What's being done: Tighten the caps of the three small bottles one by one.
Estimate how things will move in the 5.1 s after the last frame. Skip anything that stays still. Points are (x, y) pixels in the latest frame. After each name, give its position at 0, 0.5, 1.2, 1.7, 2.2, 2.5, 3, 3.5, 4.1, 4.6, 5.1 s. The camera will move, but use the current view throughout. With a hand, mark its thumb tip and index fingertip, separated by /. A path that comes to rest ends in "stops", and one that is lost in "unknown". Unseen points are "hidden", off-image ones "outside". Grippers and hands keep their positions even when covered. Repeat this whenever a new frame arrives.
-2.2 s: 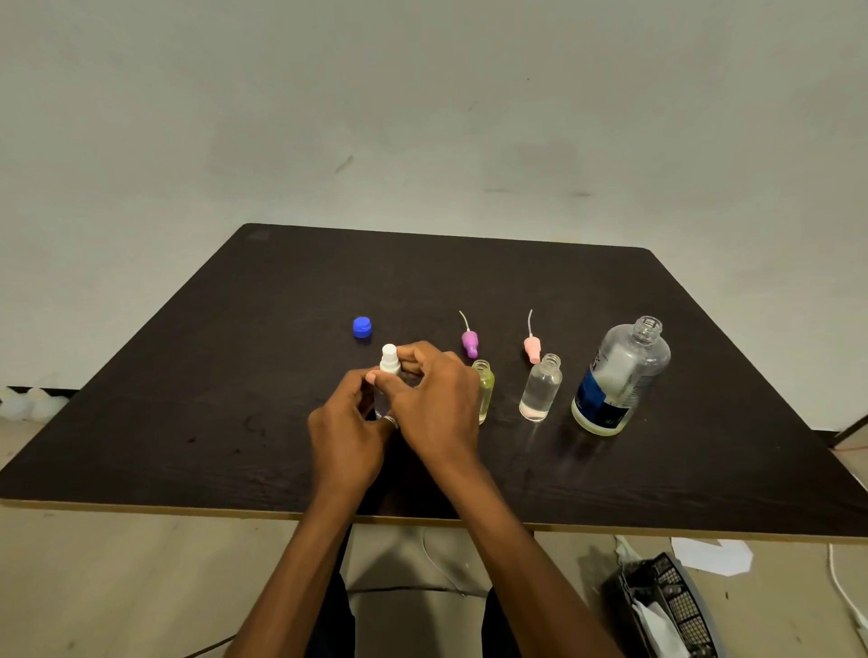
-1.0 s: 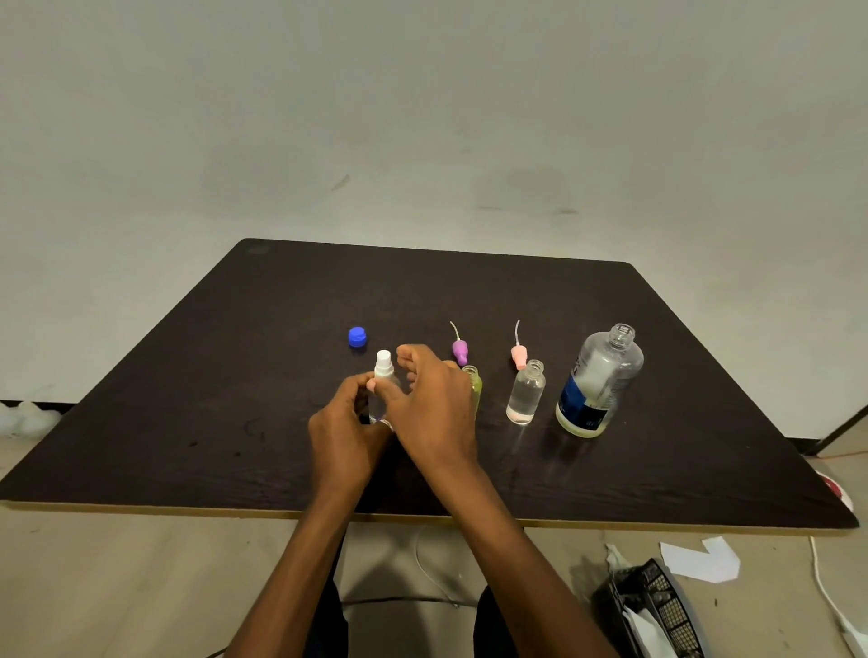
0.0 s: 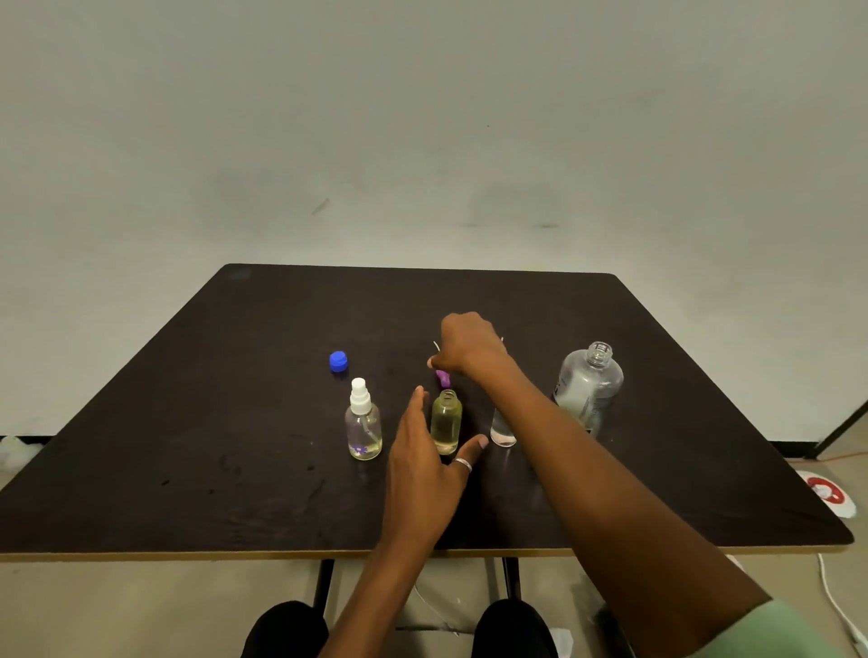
purple spray cap: (442, 376) (449, 362) (464, 332) (450, 385) (447, 386) (446, 382) (447, 389) stops
left hand: (484, 436)/(418, 382) (462, 428)/(446, 403) (461, 428)/(447, 406) (460, 430)/(447, 411) (459, 429)/(443, 409) (459, 429)/(444, 419) (460, 430)/(444, 410) (457, 434)/(442, 412) (458, 435)/(444, 414) (443, 445)/(440, 416) (456, 445)/(439, 410)
right hand: (433, 362)/(449, 356) (441, 360)/(445, 354) (465, 342)/(446, 330) (456, 389)/(433, 389) (442, 396)/(446, 392) (415, 391)/(463, 389) (451, 391)/(430, 385) (445, 393)/(447, 392) (442, 403)/(433, 379) (436, 395)/(443, 375) (435, 389)/(458, 363)

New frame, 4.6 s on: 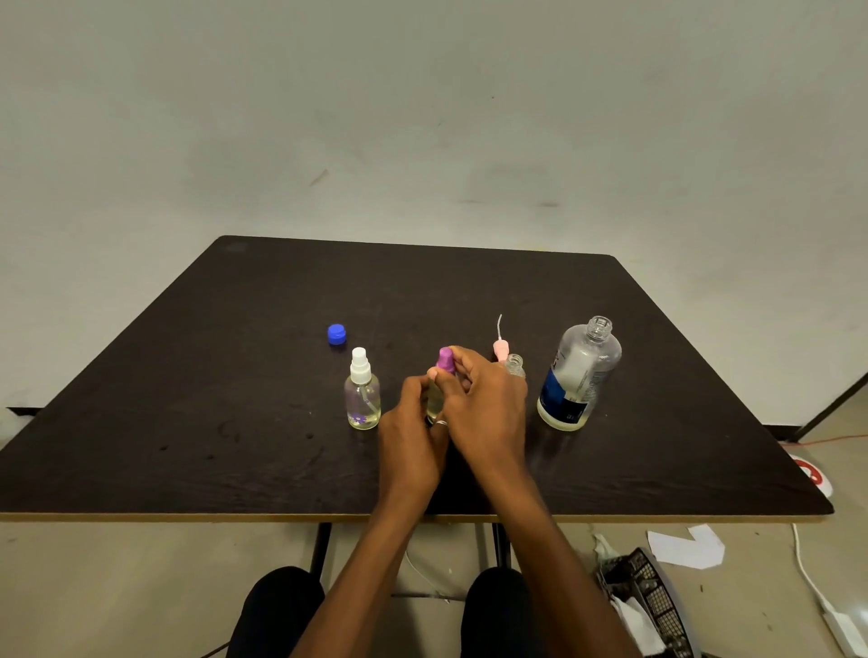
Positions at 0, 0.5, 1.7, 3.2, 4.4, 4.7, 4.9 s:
peach-pink spray cap: (500, 349) (500, 349) (499, 354) (511, 362) (507, 368) stops
left hand: (442, 416)/(439, 388) (455, 415)/(438, 381) (521, 394)/(506, 366) (521, 412)/(504, 386) (513, 414)/(498, 400) (518, 411)/(498, 387) (516, 413)/(497, 389)
right hand: (437, 366)/(443, 346) (436, 358)/(459, 335) (488, 348)/(495, 337) (515, 373)/(500, 359) (490, 378)/(504, 348) (501, 383)/(490, 355) (495, 382)/(499, 362)

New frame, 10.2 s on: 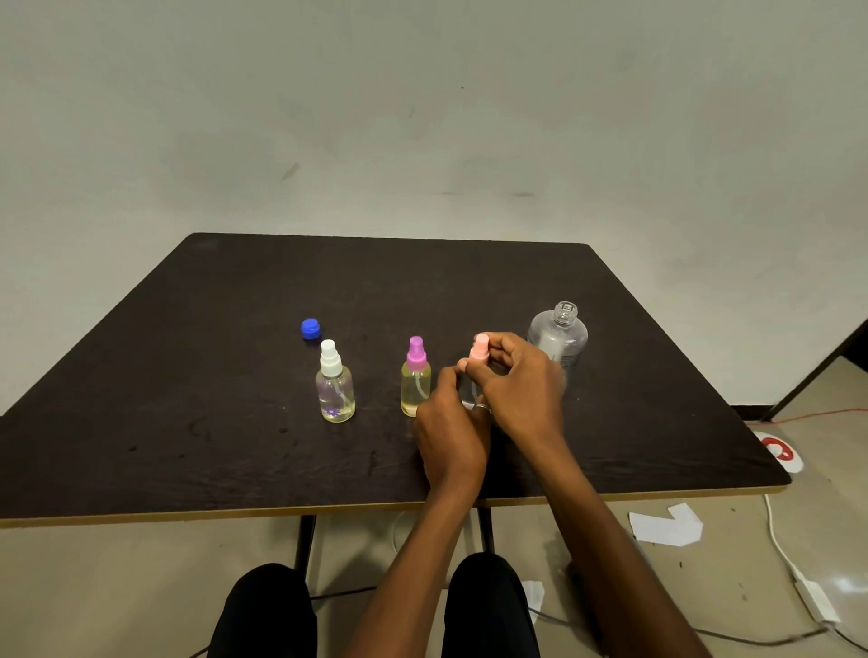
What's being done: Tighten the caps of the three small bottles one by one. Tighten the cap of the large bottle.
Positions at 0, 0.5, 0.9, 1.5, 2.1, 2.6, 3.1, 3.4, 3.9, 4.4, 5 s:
blue screw cap: (311, 328) (311, 328) (311, 328) (303, 329) (305, 314) (415, 249) (565, 285) (568, 298) (568, 306) (558, 299) (564, 297)
left hand: (476, 391)/(467, 374) (493, 408)/(463, 375) (446, 432)/(431, 410) (398, 461)/(376, 453) (398, 446)/(374, 438) (528, 469)/(505, 418) (604, 377)/(511, 324) (578, 375)/(521, 332) (574, 378)/(523, 334) (570, 370)/(513, 331) (565, 369)/(511, 330)
right hand: (464, 361)/(476, 336) (478, 327)/(497, 302) (364, 285)/(370, 279) (311, 333)/(292, 323) (318, 313)/(304, 316) (418, 258)/(403, 239) (576, 295)/(550, 282) (579, 305)/(552, 295) (578, 314)/(552, 303) (552, 310)/(548, 292) (526, 294)/(589, 307)

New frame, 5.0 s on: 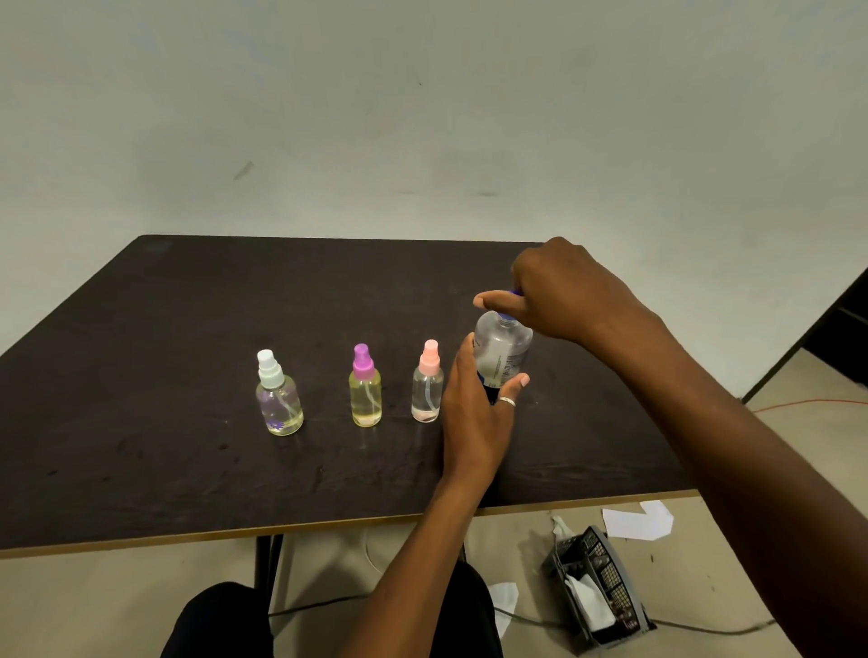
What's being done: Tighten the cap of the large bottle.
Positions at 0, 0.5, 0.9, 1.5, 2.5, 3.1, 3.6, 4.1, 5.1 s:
right hand: (474, 299)/(538, 311) (517, 308)/(492, 294) (501, 306)/(503, 295) (483, 294)/(538, 308) (480, 299)/(525, 311) (513, 312)/(489, 294) (504, 311)/(496, 296) (495, 301)/(504, 304) (491, 291)/(513, 278)

